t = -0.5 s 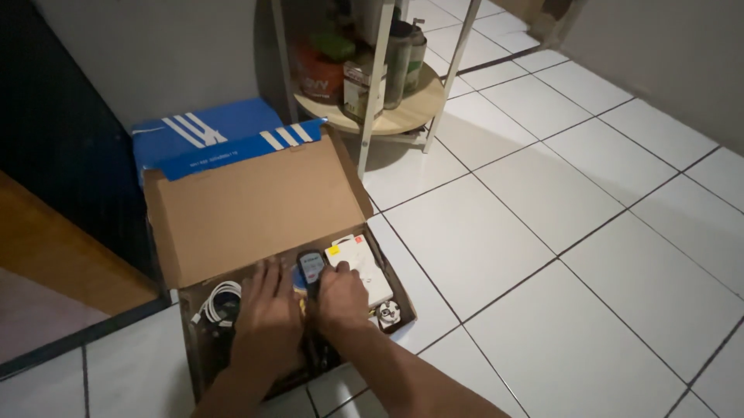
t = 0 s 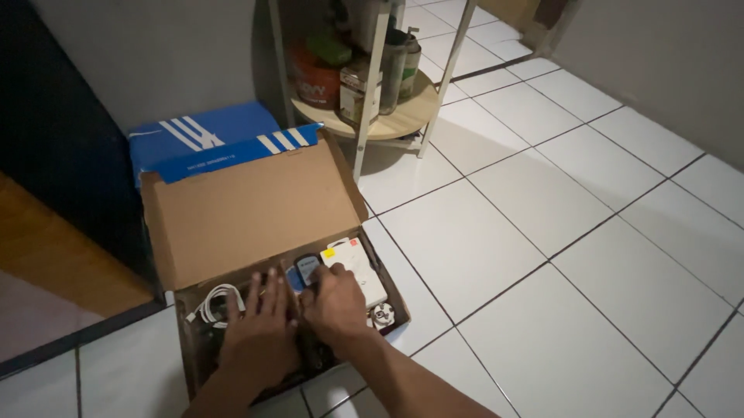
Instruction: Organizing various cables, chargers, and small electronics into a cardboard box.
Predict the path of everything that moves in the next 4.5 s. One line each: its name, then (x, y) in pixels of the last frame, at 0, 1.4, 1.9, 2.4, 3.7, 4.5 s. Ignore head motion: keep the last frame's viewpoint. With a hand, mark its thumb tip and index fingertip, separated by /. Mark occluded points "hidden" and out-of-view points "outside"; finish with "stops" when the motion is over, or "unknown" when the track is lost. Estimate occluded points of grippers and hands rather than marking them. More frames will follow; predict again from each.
left hand: (294, 324)/(283, 276) outside unknown
right hand: (310, 291)/(318, 274) outside unknown

